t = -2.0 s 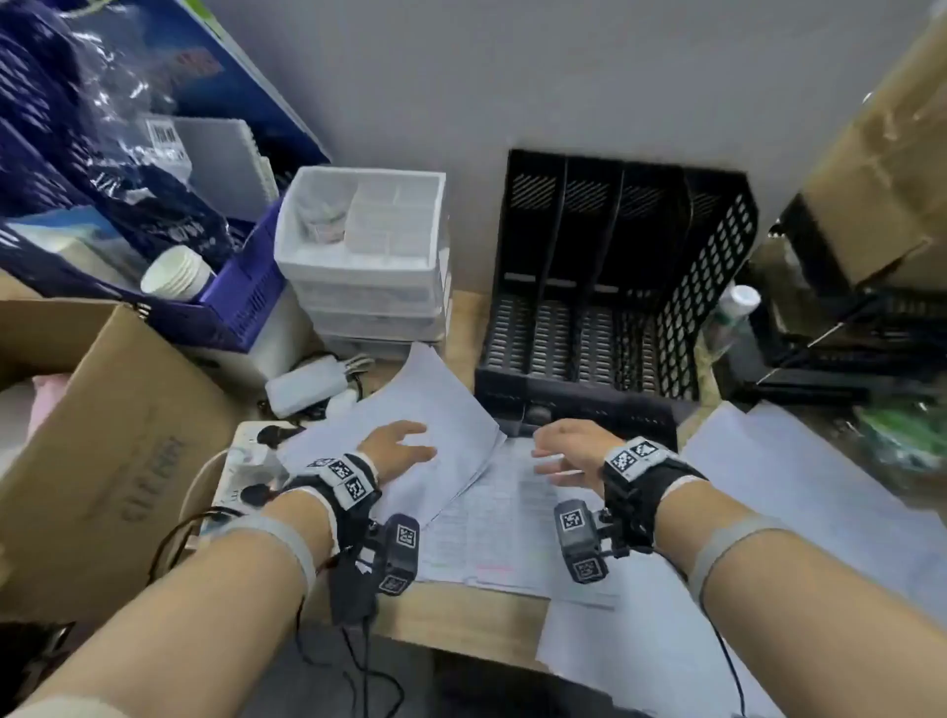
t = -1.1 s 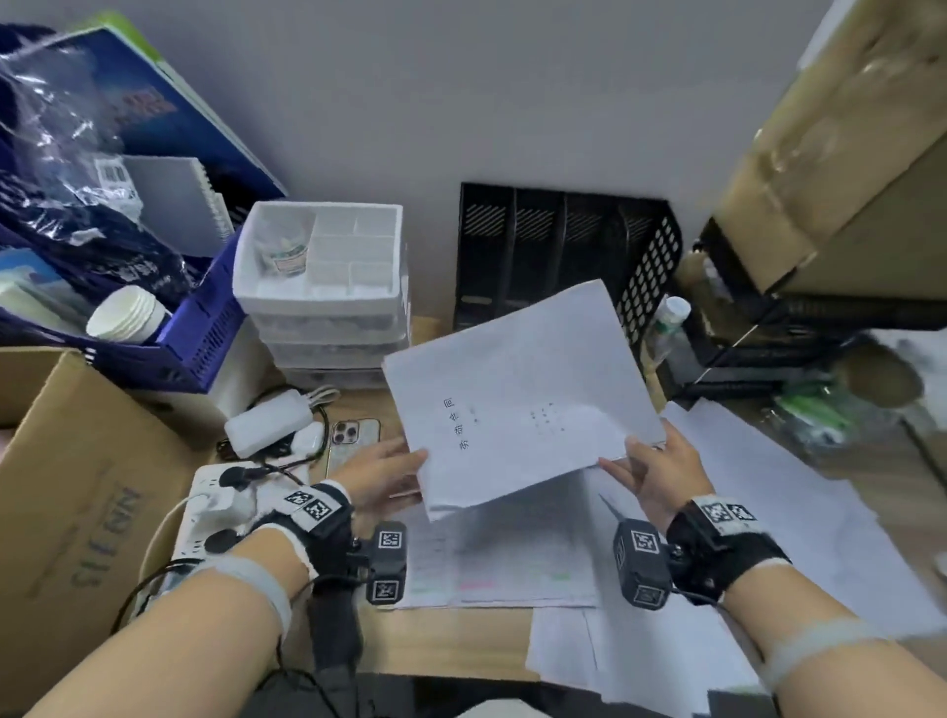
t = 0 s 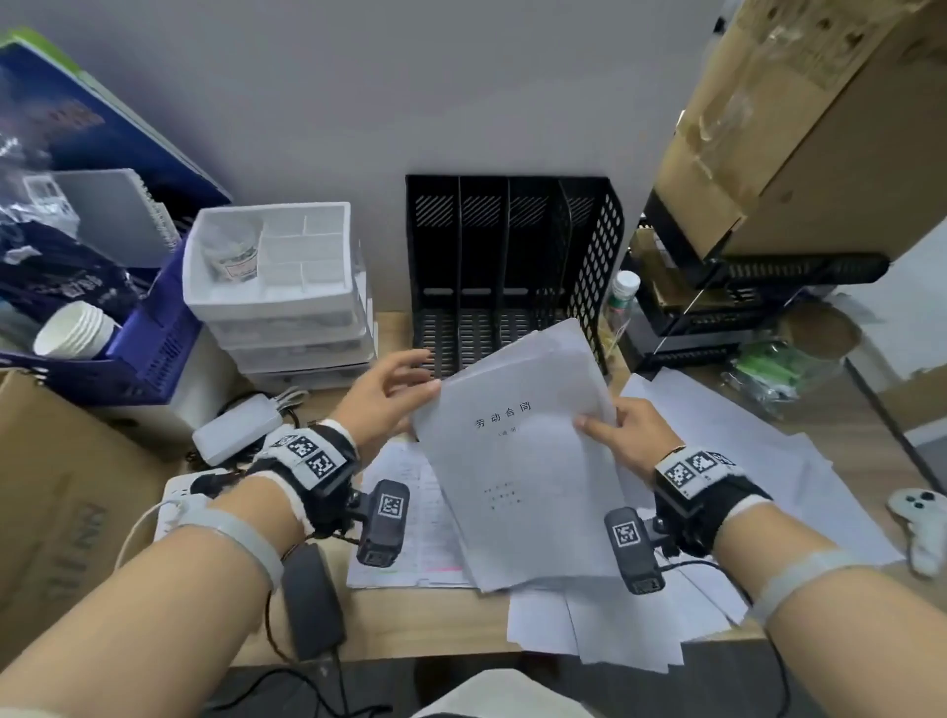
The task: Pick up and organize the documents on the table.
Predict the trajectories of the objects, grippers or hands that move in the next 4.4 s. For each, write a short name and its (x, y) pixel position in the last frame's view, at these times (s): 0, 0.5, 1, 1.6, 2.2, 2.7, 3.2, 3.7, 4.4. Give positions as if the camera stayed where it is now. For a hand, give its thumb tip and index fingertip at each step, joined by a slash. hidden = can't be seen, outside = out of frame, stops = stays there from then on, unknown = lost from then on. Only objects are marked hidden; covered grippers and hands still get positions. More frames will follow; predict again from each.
white contract papers with title cover: (521, 459) (535, 497) (524, 403) (475, 416) (498, 424) (552, 416) (560, 432) (547, 395) (582, 391)
white document with a few printed lines: (718, 437) (718, 437) (718, 437) (718, 437) (718, 437) (718, 437) (718, 437) (718, 437) (769, 438)
left hand: (436, 384)/(438, 363) (455, 428)/(465, 426) (511, 387)/(524, 382) (411, 402)/(423, 386) (482, 409)/(475, 386) (501, 383)/(512, 365) (527, 416)/(527, 405) (520, 400)/(509, 391) (555, 384)/(549, 374)
right hand: (575, 418)/(575, 421) (590, 444)/(592, 431) (489, 447)/(501, 398) (678, 355)/(677, 376) (491, 436)/(463, 408) (592, 405)/(610, 350) (617, 453)/(613, 431) (733, 552)/(778, 574) (852, 472)/(842, 473)

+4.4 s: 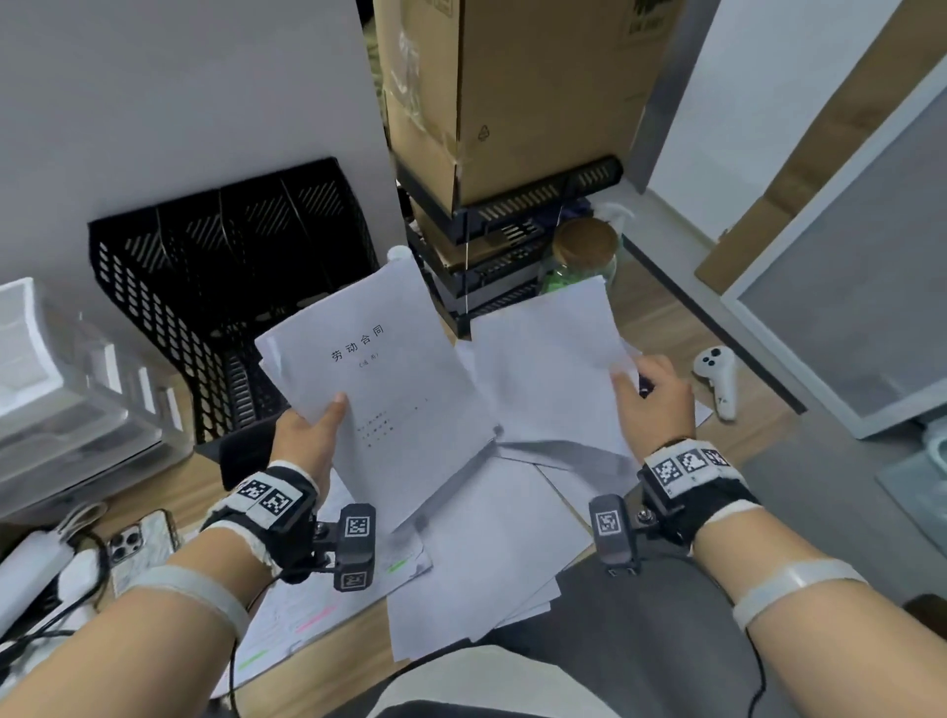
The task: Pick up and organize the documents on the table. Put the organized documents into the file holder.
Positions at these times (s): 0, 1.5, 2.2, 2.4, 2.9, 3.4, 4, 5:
white contract papers with title cover: (377, 388) (91, 419) (227, 450) (277, 465) (288, 469) (316, 489) (298, 438) (205, 505)
white document with a few printed lines: (550, 367) (524, 406) stops
printed sheet with bold heading: hidden (309, 511) (290, 646) stops
densely printed sheet with yellow highlights: hidden hidden (493, 526) (509, 533) (506, 532) (503, 538) (326, 527) (418, 592)
left hand: (341, 395)/(336, 385) (32, 450)/(50, 464) (179, 482)/(191, 475) (222, 483)/(238, 484) (243, 488)/(251, 479) (265, 491)/(272, 476) (304, 510)/(314, 489) (144, 522)/(161, 505)
right hand: (618, 373)/(612, 376) (339, 539)/(300, 527) (522, 571)/(573, 527) (524, 569)/(582, 565) (550, 560)/(564, 572) (559, 543)/(576, 550) (329, 461)/(326, 412) (464, 545)/(502, 533)

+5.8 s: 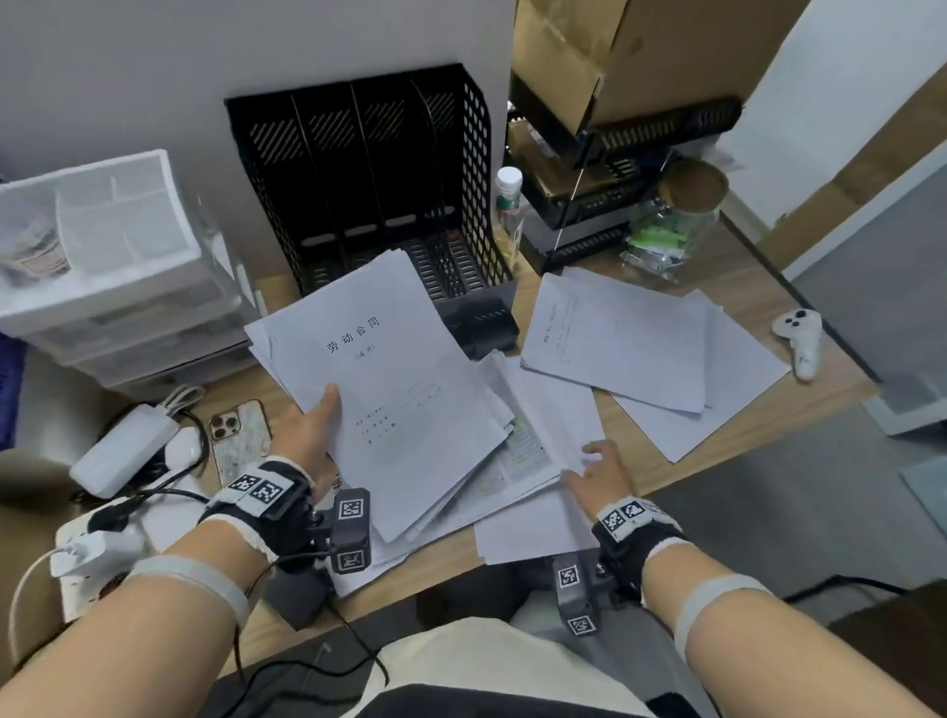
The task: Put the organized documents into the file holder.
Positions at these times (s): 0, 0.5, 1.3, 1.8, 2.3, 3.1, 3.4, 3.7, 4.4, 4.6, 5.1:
white contract papers with title cover: (385, 388) (422, 407) (379, 417) (385, 426) (383, 429) (341, 333) (269, 287) (328, 330) (396, 333) (428, 355) (460, 391)
sheet with columns of text: hidden (575, 431) (452, 392) (455, 401) (464, 440) (493, 501) (435, 475) (450, 497) (454, 440) stops
lined form with dark header bar: hidden hidden hidden (459, 497) (413, 572) stops
left hand: (339, 383)/(344, 383) (380, 384)/(381, 385) (397, 442)/(383, 434) (400, 436)/(382, 442) (386, 439)/(380, 442) (312, 369)/(318, 356) (251, 335)/(249, 329) (299, 365)/(303, 362) (366, 356)/(371, 340) (392, 366)/(389, 353) (424, 389)/(418, 385)
right hand: (564, 479)/(582, 459) (591, 418)/(588, 396) (445, 491)/(480, 488) (493, 412)/(533, 451) (482, 450)/(507, 472) (554, 467)/(550, 462) (505, 480)/(500, 481) (527, 492)/(525, 501) (472, 504)/(469, 503) (580, 426)/(573, 418) (591, 377)/(575, 346)

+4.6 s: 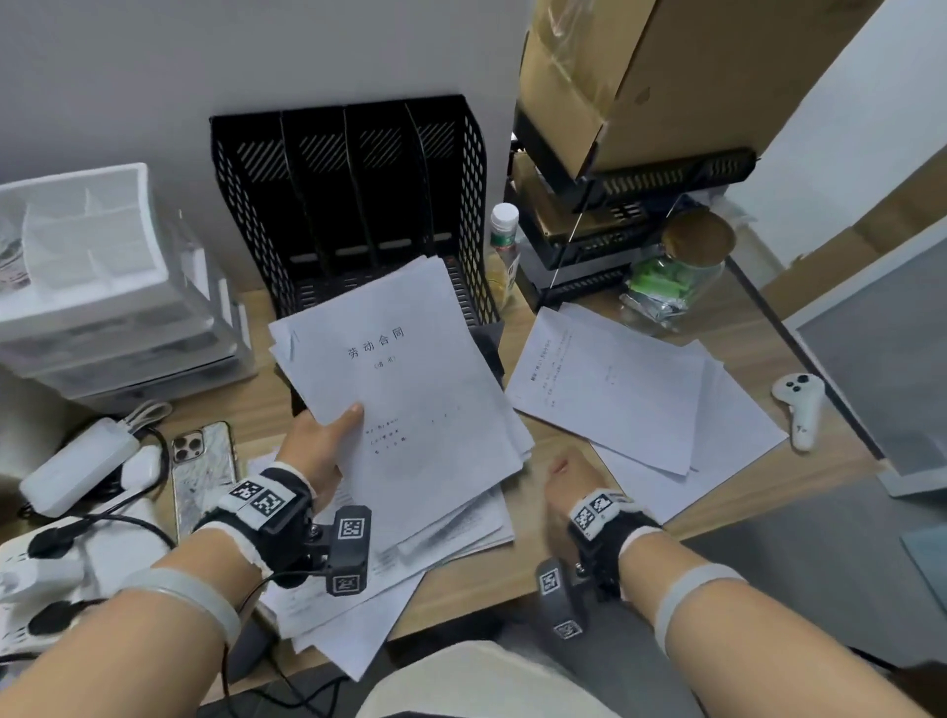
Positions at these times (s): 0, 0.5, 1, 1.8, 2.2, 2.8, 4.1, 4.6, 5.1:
white contract papers with title cover: (400, 397) (437, 431) (471, 411) (451, 369) (427, 362) (372, 394) (272, 188) (290, 191) (260, 181)
white document with a few printed lines: (607, 388) (609, 376) (559, 379) (454, 323) (425, 339) hidden hidden hidden hidden
left hand: (358, 408)/(359, 391) (394, 430)/(390, 423) (432, 400)/(437, 392) (449, 401)/(446, 357) (382, 369)/(383, 355) (339, 417)/(324, 380) (301, 277)/(265, 243) (279, 338)/(259, 300) (270, 273)/(266, 263)
right hand: (555, 485)/(549, 473) (574, 428)/(562, 392) (557, 351)/(561, 372) (429, 389)/(406, 361) (487, 353)/(510, 303) (421, 398)/(406, 350) (350, 346)/(293, 280) (323, 301)/(308, 254) (282, 314)/(284, 309)

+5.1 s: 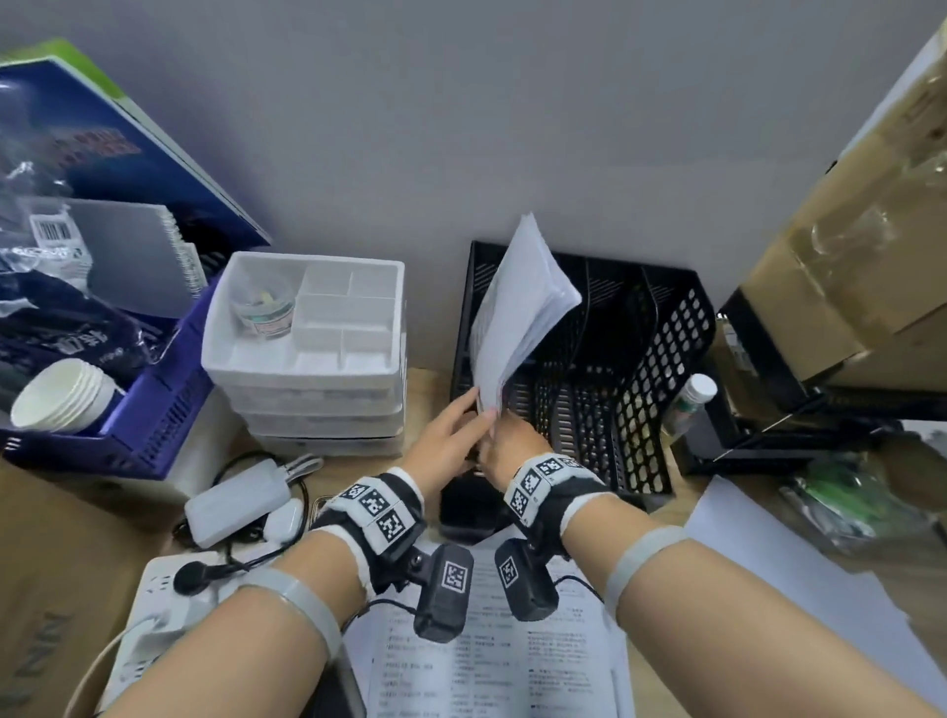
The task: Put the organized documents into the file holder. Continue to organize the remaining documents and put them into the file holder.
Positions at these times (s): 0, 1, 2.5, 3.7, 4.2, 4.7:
white contract papers with title cover: (515, 318) (488, 374) (503, 400) stops
white document with title and paragraphs: hidden hidden (734, 716) (763, 676) outside (730, 582)
printed sheet with small pictures: hidden hidden (744, 567) outside stops
left hand: (501, 406)/(482, 382) (482, 428)/(460, 436) (681, 660)/(660, 640) (664, 662)/(671, 641) (633, 648)/(654, 657) (651, 632)/(634, 599)
right hand: (482, 435)/(477, 424) (654, 597)/(650, 562) (814, 669)/(812, 666) (855, 711)/(837, 696) (788, 679)/(771, 630) (797, 602)/(772, 583)

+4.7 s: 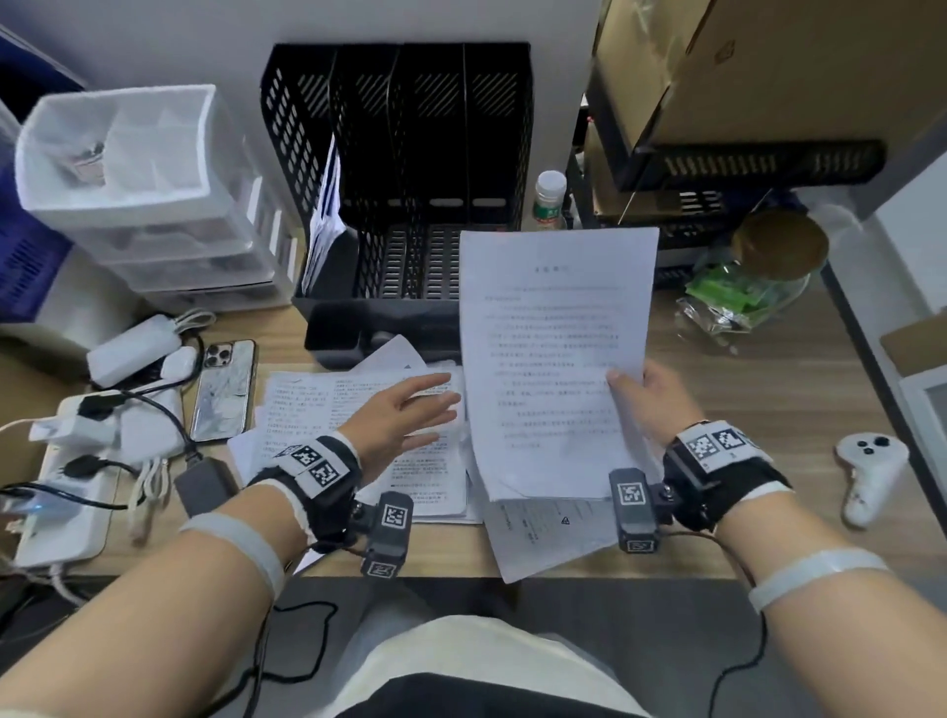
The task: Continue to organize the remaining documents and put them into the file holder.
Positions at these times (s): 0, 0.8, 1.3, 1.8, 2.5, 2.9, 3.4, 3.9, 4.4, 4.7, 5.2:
densely printed sheet with yellow highlights: hidden hidden hidden hidden hidden hidden hidden (404, 435) (404, 435) (400, 430) (359, 411)
sheet with columns of text: (363, 437) (363, 437) (393, 440) (363, 443) (525, 444) (388, 489) stops
lined form with dark header bar: hidden hidden hidden (350, 552) (350, 552) (410, 425) (448, 413) (531, 434) stops
white document with title and paragraphs: (555, 363) (330, 378) (297, 430) (286, 430) (292, 438) (300, 452) (288, 442) (302, 432) (298, 436) (289, 433) (288, 427)
printed sheet with small pictures: (547, 533) (614, 457) (573, 442) (573, 442) (573, 442) (573, 442) (573, 442) hidden hidden hidden hidden
left hand: (449, 398)/(454, 381) (277, 396)/(280, 389) (238, 442)/(245, 435) (218, 436)/(233, 430) (224, 442)/(236, 433) (227, 454)/(240, 441) (218, 448)/(229, 438) (229, 437)/(238, 430) (227, 437)/(240, 433) (214, 436)/(231, 429) (216, 432)/(231, 427)
right hand: (610, 369)/(598, 360) (564, 464)/(560, 422) (443, 456)/(474, 450) (479, 454)/(512, 429) (648, 460)/(690, 441) (387, 462)/(403, 472) (514, 434)/(503, 444) (487, 512)/(500, 517) (442, 495)/(470, 494) (453, 478)/(471, 470) (403, 434)/(410, 416)

